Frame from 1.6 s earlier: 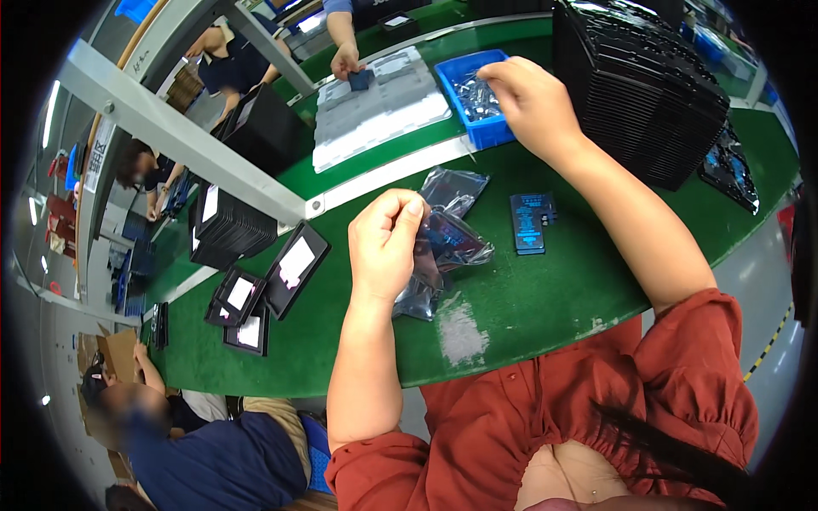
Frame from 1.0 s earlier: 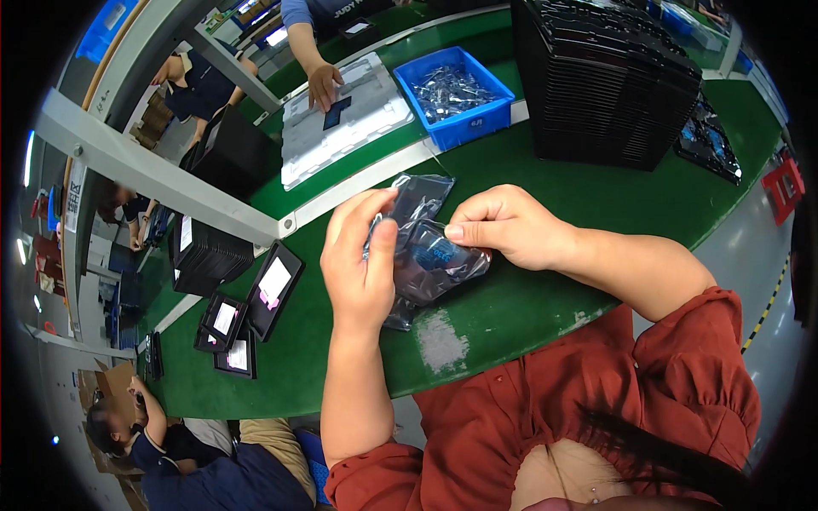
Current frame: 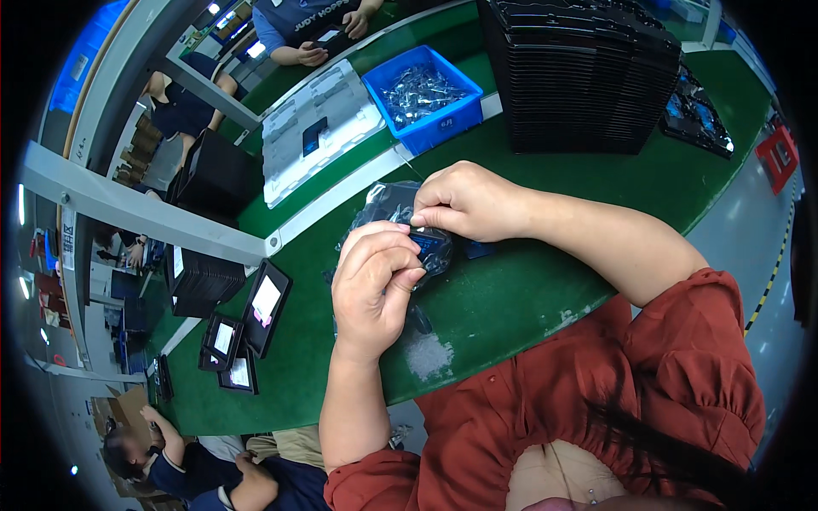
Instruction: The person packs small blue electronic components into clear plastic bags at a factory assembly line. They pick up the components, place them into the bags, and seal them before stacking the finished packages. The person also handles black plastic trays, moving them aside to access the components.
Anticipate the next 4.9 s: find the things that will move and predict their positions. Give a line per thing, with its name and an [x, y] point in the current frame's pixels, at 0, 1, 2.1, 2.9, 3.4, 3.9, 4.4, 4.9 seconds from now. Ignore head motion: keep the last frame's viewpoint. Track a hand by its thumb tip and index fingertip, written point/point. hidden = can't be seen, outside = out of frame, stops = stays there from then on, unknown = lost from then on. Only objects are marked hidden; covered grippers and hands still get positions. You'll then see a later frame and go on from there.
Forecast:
blue-printed black battery module: [481, 247] [481, 247] [481, 247] [481, 247] [471, 228] [471, 238] [473, 230] [474, 226]
blue-printed black battery module: [432, 249] [423, 159] [489, 208] [489, 208] [471, 220] [469, 232] [476, 213] [476, 208]
blue-printed black battery module: [314, 135] [314, 135] [307, 142] [336, 138] [464, 219] [469, 235] [468, 232] [470, 226]
clear antistatic bag: [422, 249] [393, 260] [430, 206] [430, 206] [422, 213] [340, 330] outside outside
bunch of empty antistatic bags: [383, 230] [383, 230] [375, 284] [353, 273] [395, 287] [342, 362] outside outside
left hand: [427, 268]/[414, 264] [372, 239]/[367, 231] [412, 298]/[358, 225] [334, 252]/[326, 240] [389, 235]/[380, 221] [309, 346]/[298, 337] outside outside
right hand: [417, 224]/[425, 219] [439, 140]/[438, 158] [325, 158]/[313, 129] [347, 157]/[343, 109] [478, 251]/[454, 189] [484, 254]/[461, 203] [496, 233]/[459, 189] [497, 235]/[458, 186]

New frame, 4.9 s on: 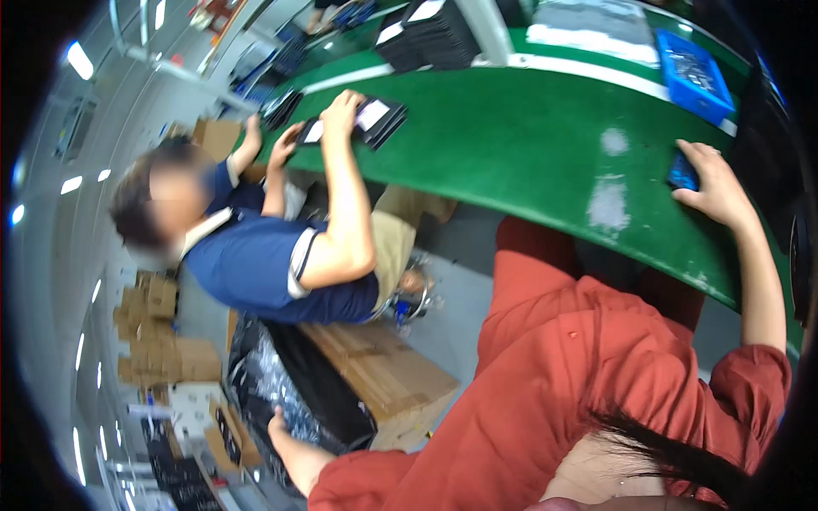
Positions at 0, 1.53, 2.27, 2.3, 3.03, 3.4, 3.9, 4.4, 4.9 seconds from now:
left hand: [246, 413]/[245, 418] [689, 193]/[693, 193] stops

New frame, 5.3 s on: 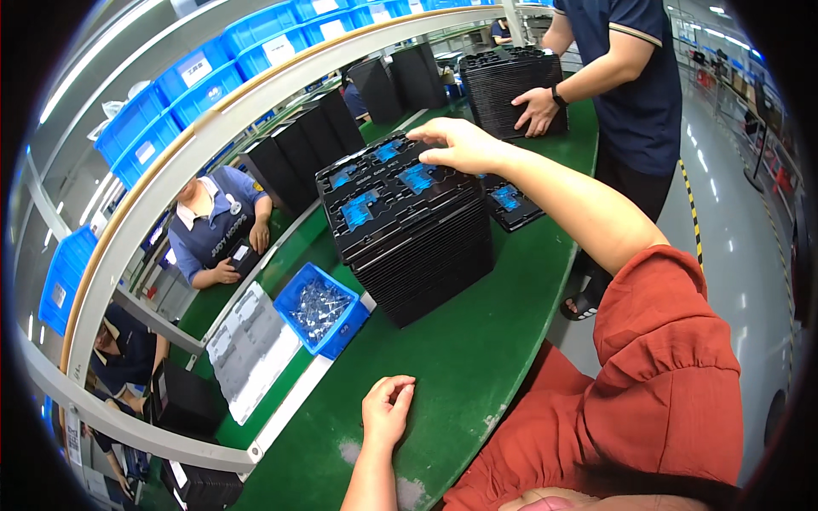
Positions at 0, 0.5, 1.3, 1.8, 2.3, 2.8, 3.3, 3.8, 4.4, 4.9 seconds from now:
blue-printed black battery module: [418, 178] [418, 178] [476, 117] [535, 156] [531, 183] [539, 179] [539, 179] [539, 179] hidden hidden
blue-printed black battery module: [387, 151] [387, 151] [429, 96] [498, 128] [500, 156] [506, 155] [506, 155] [506, 155] hidden hidden
blue-printed black battery module: [341, 178] [341, 178] [381, 116] [462, 140] [470, 169] [476, 167] [476, 167] hidden hidden hidden
blue-printed black battery module: [358, 208] [358, 208] [414, 139] [491, 167] [496, 200] [504, 194] [504, 194] [504, 194] hidden hidden
black plastic tray: [386, 187] [387, 184] [437, 124] [506, 151] [508, 179] [523, 190] stops
left hand: [410, 387]/[410, 381] [405, 386]/[406, 380] [403, 389]/[404, 382] [398, 393]/[400, 387] [398, 394]/[398, 390] [398, 393]/[400, 387] [400, 391]/[402, 386] [405, 397]/[410, 387] outside [298, 466]/[292, 454]
right hand: [422, 163]/[410, 134] [441, 168]/[453, 159] [500, 105]/[498, 101] [554, 151]/[547, 146] [556, 175]/[550, 166] [560, 168]/[556, 167] [559, 174]/[554, 161] [465, 245]/[449, 232] [453, 502]/outside [443, 495]/[410, 510]

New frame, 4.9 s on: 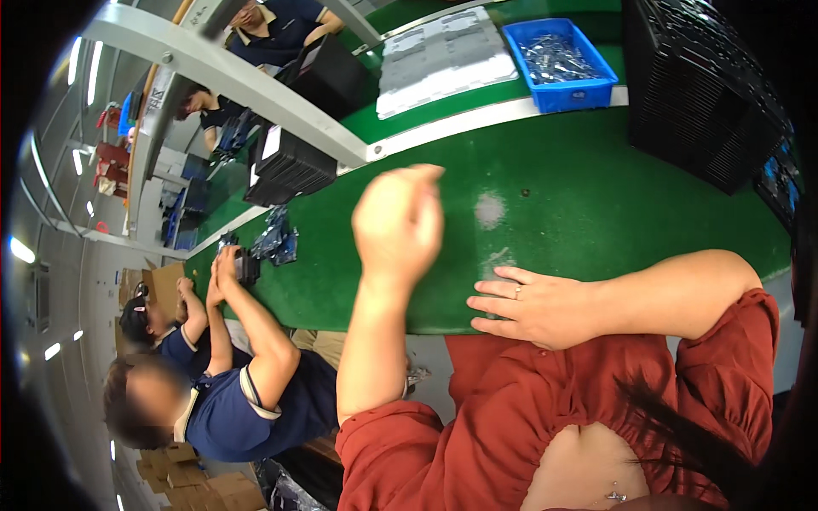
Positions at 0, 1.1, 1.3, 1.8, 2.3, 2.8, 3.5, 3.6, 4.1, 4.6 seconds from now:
clear antistatic bag: [272, 230] [385, 208] [423, 195] [435, 212] [560, 198] [565, 241] [499, 211] [505, 207] [531, 209] [515, 198]
blue-printed black battery module: hidden [385, 208] [423, 195] [435, 211] [550, 198] [552, 244] [494, 209] [499, 205] [526, 210] [563, 144]
bagged blue battery module: [280, 236] [430, 210] [473, 191] stops
bagged blue battery module: [282, 249] [431, 261] [473, 247] stops
torn plastic strip: hidden hidden hidden hidden hidden hidden [556, 284] [550, 261] hidden hidden
left hand: [426, 188]/[432, 170] [441, 230]/[407, 201] [467, 203]/[439, 178] [429, 187]/[426, 181] [522, 161]/[527, 151] [559, 199]/[555, 203] [483, 150]/[489, 161] [488, 150]/[490, 160] [524, 169]/[518, 166] [498, 148]/[496, 143]
right hand: [520, 332]/[480, 319] [517, 336]/[476, 328] [515, 339]/[482, 315] [512, 281]/[502, 261] [563, 163]/[562, 158] [566, 210]/[574, 201] [584, 325]/[606, 311] [573, 323]/[582, 293] [547, 196]/[543, 188] [579, 137]/[576, 143]

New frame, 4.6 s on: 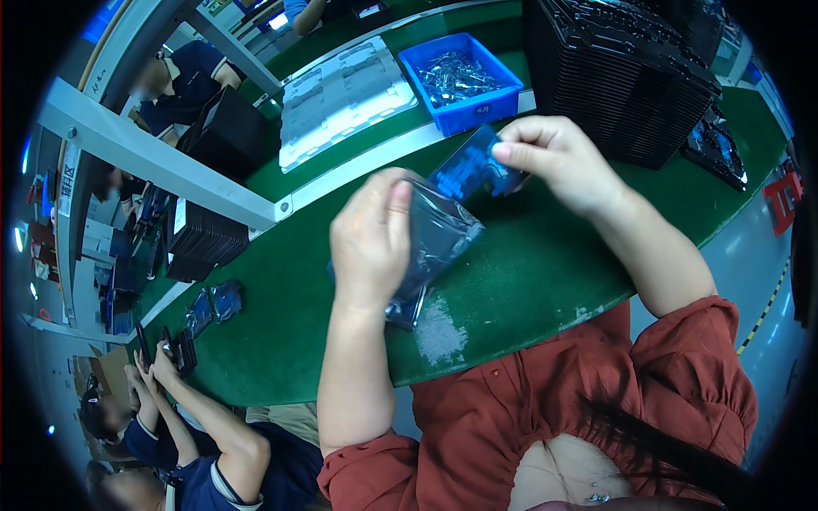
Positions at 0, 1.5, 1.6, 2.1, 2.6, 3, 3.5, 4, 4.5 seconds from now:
clear antistatic bag: [432, 236] [346, 197] stops
blue-printed black battery module: [476, 166] [522, 223] stops
clear antistatic bag: [199, 310] [265, 299] [274, 298] [314, 299] [434, 260] [517, 254] [493, 305] [398, 284] [418, 267]
blue-printed black battery module: hidden [268, 296] [277, 296] [313, 299] [409, 265] [473, 273] [474, 312] [414, 273] [439, 252]
bagged blue battery module: [226, 299] [314, 291] [327, 284] stops
torn plastic strip: hidden hidden hidden hidden hidden hidden hidden [506, 397] [456, 77]
left hand: [406, 184]/[404, 178] [315, 292]/[276, 283] [325, 289]/[292, 280] [301, 282]/[299, 275] [385, 211]/[384, 202] [478, 228]/[469, 229] [479, 247]/[480, 253] [379, 197]/[390, 206] [402, 201]/[405, 203]
right hand: [493, 155]/[490, 162] [520, 204]/[521, 185] [518, 205]/[518, 185] [513, 205]/[517, 187] [485, 237]/[478, 200] [487, 234]/[493, 225] [507, 264]/[521, 256] [538, 426]/[555, 409] [473, 77]/[462, 60]

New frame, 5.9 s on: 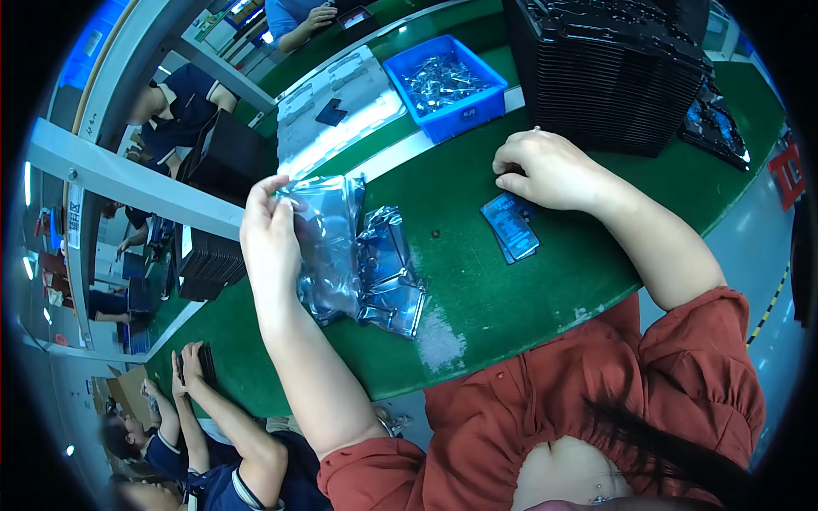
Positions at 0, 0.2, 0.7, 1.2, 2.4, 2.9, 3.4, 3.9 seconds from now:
clear antistatic bag: [327, 243] [317, 218] [334, 218] stops
bagged blue battery module: [333, 294] [333, 294] [339, 299] [392, 314] [475, 304] [442, 320] [398, 257] [430, 267]
torn plastic strip: hidden hidden hidden hidden hidden [488, 305] [472, 288] hidden
left hand: [284, 200]/[284, 181] [282, 194]/[275, 177] [314, 299]/[308, 288] [349, 277]/[355, 267] [470, 253]/[465, 254] [433, 251]/[438, 263] [361, 213]/[368, 217] [411, 231]/[406, 225]
right hand: [505, 185]/[508, 173] [507, 189]/[508, 174] [503, 198]/[506, 183] [433, 312]/[425, 246] [483, 254]/[485, 241] [517, 325]/[532, 312] [508, 349]/[504, 329] [461, 241]/[450, 233]

